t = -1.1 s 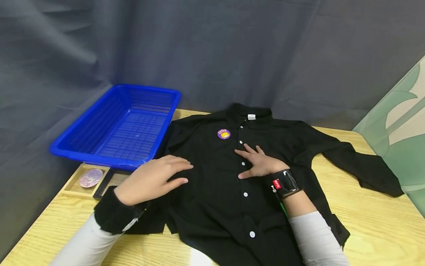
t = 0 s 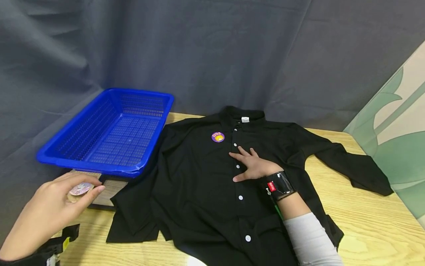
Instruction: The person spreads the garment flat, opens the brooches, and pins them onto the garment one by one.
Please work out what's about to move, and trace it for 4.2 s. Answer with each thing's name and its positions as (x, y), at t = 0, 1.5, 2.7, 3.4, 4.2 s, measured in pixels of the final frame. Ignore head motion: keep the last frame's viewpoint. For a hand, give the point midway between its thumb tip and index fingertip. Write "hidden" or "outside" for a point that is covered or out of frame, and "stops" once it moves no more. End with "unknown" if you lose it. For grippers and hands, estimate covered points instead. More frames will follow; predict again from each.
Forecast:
round pink brooch: (81, 189) (84, 183) (71, 187) (101, 196) (169, 174)
left hand: (107, 185) (91, 185) (77, 183) (109, 196) (179, 177)

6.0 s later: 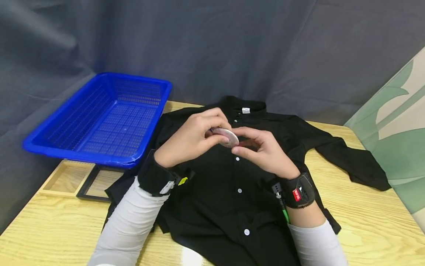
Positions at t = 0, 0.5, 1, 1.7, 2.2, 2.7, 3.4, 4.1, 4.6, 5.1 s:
round pink brooch: (225, 137) (229, 128) (231, 129) (228, 134) (240, 133) (239, 130) (239, 136) (239, 133) (235, 125) (230, 132)
left hand: (235, 138) (238, 129) (240, 130) (239, 134) (246, 133) (243, 131) (241, 133) (244, 128) (237, 124) (232, 135)
right hand: (235, 139) (235, 131) (237, 133) (233, 135) (248, 128) (247, 129) (245, 133) (246, 129) (243, 127) (236, 132)

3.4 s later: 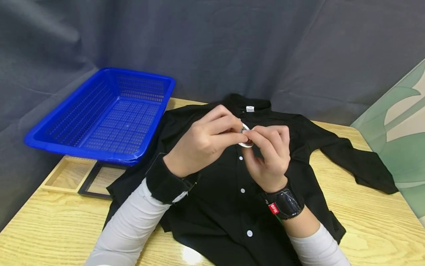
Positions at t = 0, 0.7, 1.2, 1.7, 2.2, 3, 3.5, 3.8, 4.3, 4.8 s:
round pink brooch: (244, 136) (245, 133) (241, 124) (235, 132) (226, 146) (224, 149) (220, 149) (215, 136) (216, 135) (221, 137)
left hand: (247, 133) (250, 128) (242, 123) (237, 134) (230, 142) (231, 145) (223, 146) (218, 135) (219, 132) (223, 134)
right hand: (251, 133) (252, 129) (248, 126) (241, 131) (233, 143) (230, 147) (233, 146) (236, 142) (232, 141) (234, 138)

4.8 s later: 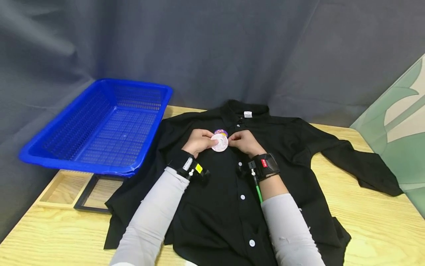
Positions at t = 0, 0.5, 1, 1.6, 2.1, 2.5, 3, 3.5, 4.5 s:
round pink brooch: (219, 143) (225, 141) (225, 141) (224, 141) (226, 139) (225, 139) (214, 135) (214, 133) (220, 138)

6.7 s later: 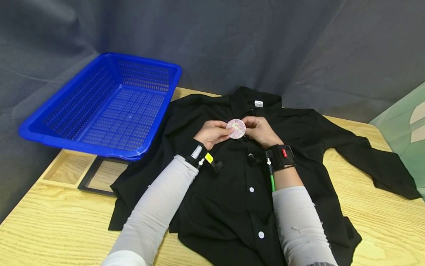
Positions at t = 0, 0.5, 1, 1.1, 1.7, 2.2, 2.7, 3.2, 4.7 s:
left hand: (238, 129) (239, 130) (240, 131) (240, 131) (240, 131) (241, 130) (241, 129) (241, 127) (237, 121)
right hand: (243, 129) (243, 129) (244, 131) (243, 131) (242, 132) (243, 131) (246, 131) (244, 124) (245, 120)

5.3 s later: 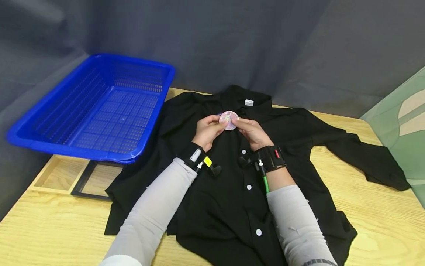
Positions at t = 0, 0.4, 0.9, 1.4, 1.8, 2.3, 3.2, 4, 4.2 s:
round pink brooch: (229, 120) (228, 120) (229, 118) (229, 119) (229, 118) (223, 128) (224, 136) (226, 132) (226, 132)
left hand: (231, 120) (230, 119) (230, 117) (230, 117) (231, 118) (226, 125) (226, 130) (225, 132) (216, 140)
right hand: (238, 121) (236, 119) (236, 117) (236, 117) (236, 117) (247, 120) (261, 124) (262, 126) (275, 134)

